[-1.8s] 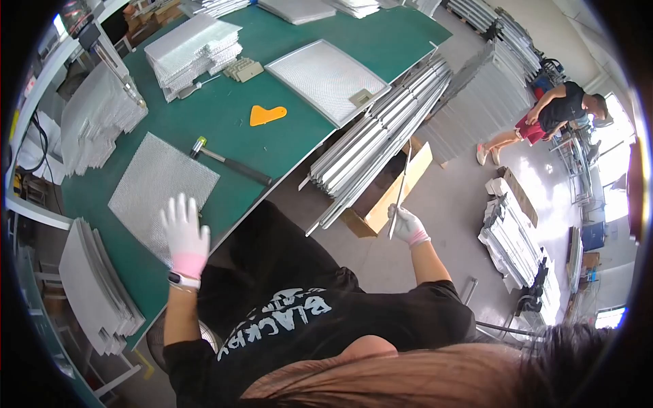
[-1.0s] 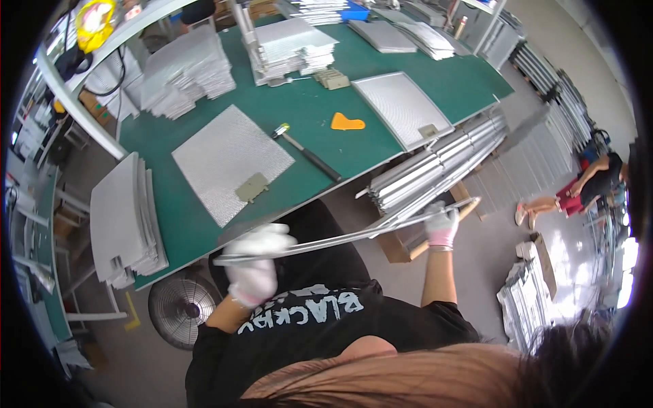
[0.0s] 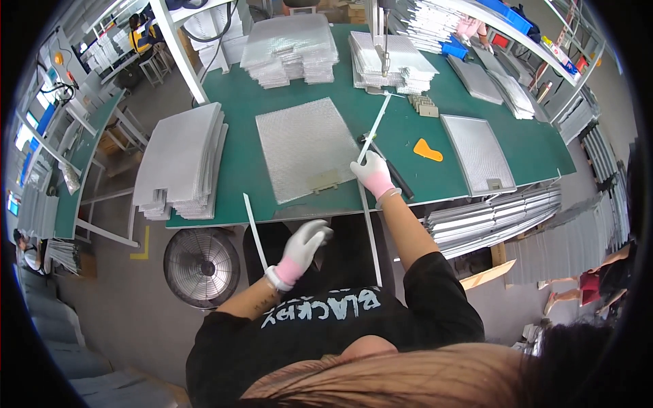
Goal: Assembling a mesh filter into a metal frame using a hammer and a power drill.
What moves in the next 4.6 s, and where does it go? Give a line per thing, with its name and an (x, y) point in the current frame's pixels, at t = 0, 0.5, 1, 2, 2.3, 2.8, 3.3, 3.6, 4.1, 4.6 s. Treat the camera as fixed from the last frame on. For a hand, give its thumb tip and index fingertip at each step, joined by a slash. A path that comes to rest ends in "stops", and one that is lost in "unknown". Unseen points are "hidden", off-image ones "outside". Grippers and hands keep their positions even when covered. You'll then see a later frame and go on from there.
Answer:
metal frame strip: (368, 219) (364, 204) (359, 208) (376, 219) (384, 223) (359, 181) (299, 184) (300, 188) (294, 185) (284, 174)
mesh filter panel with latch: (308, 149) (299, 150) (304, 141) (302, 137) (310, 119) (264, 62) (277, 28) (290, 101) (292, 140) (284, 146)
left hand: (324, 236)/(324, 223) (329, 189)/(335, 186) (343, 170)/(351, 170) (263, 190)/(262, 169) (263, 187)/(247, 161) (195, 157)/(195, 139) (229, 125)/(225, 115) (251, 170)/(249, 158) (237, 160)/(236, 148) (218, 151)/(217, 139)
right hand: (356, 160)/(363, 165) (361, 200)/(365, 182) (356, 188)/(355, 172) (361, 169)/(367, 175) (374, 171)/(375, 173) (352, 115)/(369, 137) (349, 104)/(358, 112) (343, 153)/(339, 142) (351, 129)/(347, 120) (360, 105)/(356, 96)

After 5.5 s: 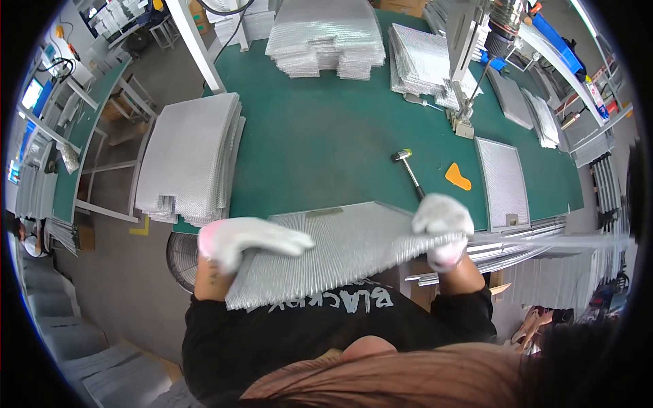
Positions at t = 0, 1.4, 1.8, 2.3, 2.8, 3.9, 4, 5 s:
metal frame strip: (342, 207) (316, 213) (319, 211) (326, 212) (313, 210) (317, 143) (316, 142) (271, 136)
mesh filter panel with latch: (337, 248) (317, 190) (331, 269) (329, 276) (314, 181) (316, 184) (314, 183) (295, 188)
left hand: (245, 276)/(297, 251) (232, 194)/(230, 188) (250, 317)/(267, 315) (280, 245)/(290, 229) (243, 177)/(239, 166) (227, 161)/(223, 149) (226, 161)/(221, 147) (240, 144)/(208, 132)
right hand: (432, 242)/(428, 226) (420, 162)/(412, 159) (424, 283)/(424, 277) (424, 291)/(423, 283) (423, 153)/(418, 145) (406, 156)/(407, 126) (407, 157)/(405, 133) (338, 151)/(285, 134)

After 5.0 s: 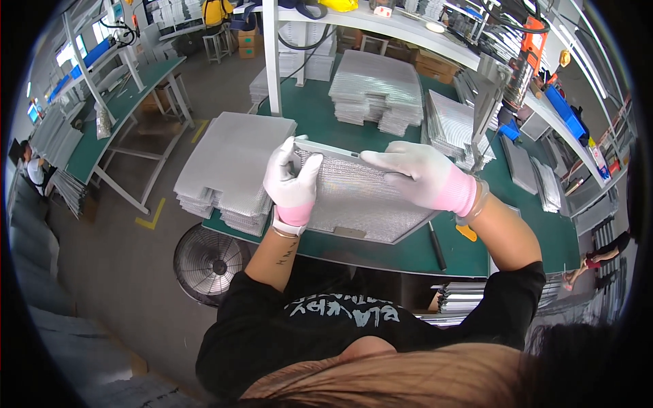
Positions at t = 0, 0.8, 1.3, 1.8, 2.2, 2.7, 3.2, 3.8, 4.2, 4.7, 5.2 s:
metal frame strip: (347, 156) (343, 154) (342, 158) (365, 172) (360, 164) (367, 160) (373, 160) (364, 165) (363, 209) (384, 235) (384, 235)
mesh filter panel with latch: (355, 199) (353, 198) (354, 200) (359, 202) (347, 174) (356, 177) (361, 176) (354, 177) (363, 209) (384, 235) (384, 235)
black-handled hammer: (435, 240) (435, 240) (435, 240) (435, 240) (441, 237) (543, 222) (475, 238) (450, 236) stops
orange power drill with screw feeder: (512, 76) (512, 76) (512, 76) (512, 76) (512, 76) (512, 76) (512, 76) (512, 76) (517, 102) (502, 134) (506, 152)
left hand: (315, 158)/(293, 140) (305, 152)/(294, 134) (303, 156)/(294, 144) (298, 167)/(296, 150) (436, 208)/(451, 211) (433, 210)/(429, 189) (433, 211)/(431, 190) (426, 222)/(418, 211) (344, 273)/(340, 266) (450, 141)/(440, 98) (452, 132)/(449, 114)
right hand: (393, 178)/(364, 155) (391, 176)/(367, 156) (346, 169)/(329, 147) (449, 182)/(446, 162) (435, 245)/(441, 233) (524, 255)/(543, 224) (491, 264)/(502, 234) (453, 259)/(453, 239) (515, 93)/(538, 72) (524, 119)/(507, 114) (535, 124)/(521, 121)

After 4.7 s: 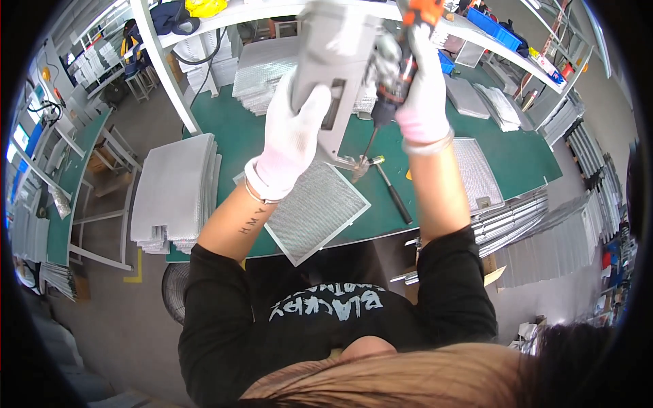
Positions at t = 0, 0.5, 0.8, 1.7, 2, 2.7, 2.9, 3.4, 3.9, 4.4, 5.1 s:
metal frame strip: (309, 209) (309, 209) (309, 209) (309, 209) (309, 209) (309, 209) (309, 209) (309, 209) (299, 196) (264, 161) (292, 141)
mesh filter panel with latch: (309, 209) (309, 209) (309, 209) (309, 209) (309, 209) (309, 209) (309, 209) (309, 209) (299, 196) (264, 163) (291, 150)
orange power drill with screw feeder: (372, 66) (379, 85) (390, 79) (377, 90) (383, 87) (382, 92) (379, 90) (390, 93) (385, 94) (402, 75) (383, 52)
left hand: (329, 99)/(310, 59) (320, 90)/(320, 71) (318, 91)/(317, 66) (314, 92)/(317, 65) (317, 122)/(320, 95) (311, 117)/(313, 97) (316, 116)/(317, 93) (314, 133)/(320, 108) (301, 259)/(319, 251) (342, 223)/(340, 208) (375, 172)/(373, 154)
right hand: (415, 41)/(394, 43) (429, 41)/(411, 44) (426, 37)/(407, 35) (416, 52)/(400, 37) (428, 40)/(413, 44) (419, 57)/(403, 52) (425, 57)/(405, 47) (441, 47)/(412, 52) (438, 44)/(411, 40) (448, 20)/(425, 27) outside/(410, 13)

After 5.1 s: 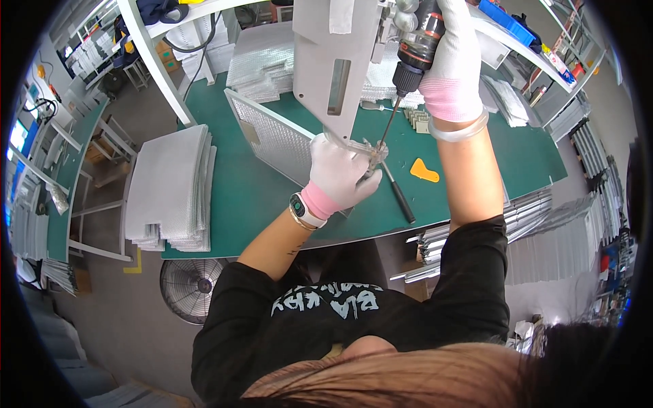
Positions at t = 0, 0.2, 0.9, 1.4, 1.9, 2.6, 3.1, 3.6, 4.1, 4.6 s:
metal frame strip: (286, 138) (286, 137) (267, 121) (255, 111) (306, 207) (319, 234) (310, 247) (321, 259) (323, 261) (245, 251)
mesh filter panel with latch: (284, 148) (284, 147) (270, 125) (261, 111) (306, 207) (319, 234) (313, 264) (327, 274) (327, 274) (249, 260)
orange power drill with screw feeder: (393, 43) (390, 46) (359, 82) (370, 80) (357, 45) (375, 68) (351, 101) (346, 119) (356, 144) (392, 172)
left hand: (376, 171)/(375, 152) (375, 173)/(374, 156) (375, 175)/(358, 166) (371, 173)/(364, 143) (291, 273)/(283, 273) (308, 183)/(297, 179) (297, 245)/(292, 228) (306, 258)/(301, 246) (312, 261)/(311, 247) (321, 261)/(314, 251)
right hand: outside outside/(414, 4) (403, 31)/(336, 20) (404, 38)/(345, 17) outside (424, 32)/(395, 23) (386, 66)/(365, 66) (383, 99)/(348, 62) (361, 165)/(311, 114) (383, 203)/(329, 159)

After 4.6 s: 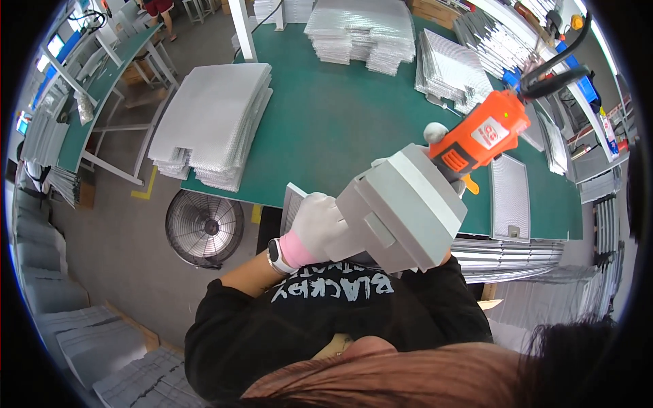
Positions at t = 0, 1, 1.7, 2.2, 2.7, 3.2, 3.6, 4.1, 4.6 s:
metal frame strip: (291, 199) (332, 157) (471, 201) (511, 199) (511, 193) stops
mesh filter panel with latch: (293, 209) (332, 157) (471, 201) (511, 199) (511, 193) stops
orange power drill with screw feeder: (444, 168) (528, 46) (495, 27) stops
notched mesh sheet: (209, 114) (209, 114) (209, 114) (217, 106) (337, 141) (343, 155) stops
notched mesh sheet: (360, 20) (360, 20) (360, 20) (360, 20) (360, 20) (360, 20) outside (346, 129) (342, 150)
left hand: (360, 232)/(357, 220) (347, 72)/(329, 70) (243, 154)/(217, 130) (182, 127)/(172, 120) (350, 214)/(330, 187) (328, 181)/(322, 152) (330, 180)/(322, 150) (288, 168)/(285, 158) (301, 198)/(286, 185)
right hand: (465, 187)/(417, 129) (535, 26)/(557, 14) (517, 235)/(528, 217) (516, 232)/(519, 231) (401, 178)/(410, 158) (410, 30)/(426, 23) outside (396, 175)/(401, 158) (381, 194)/(389, 178)

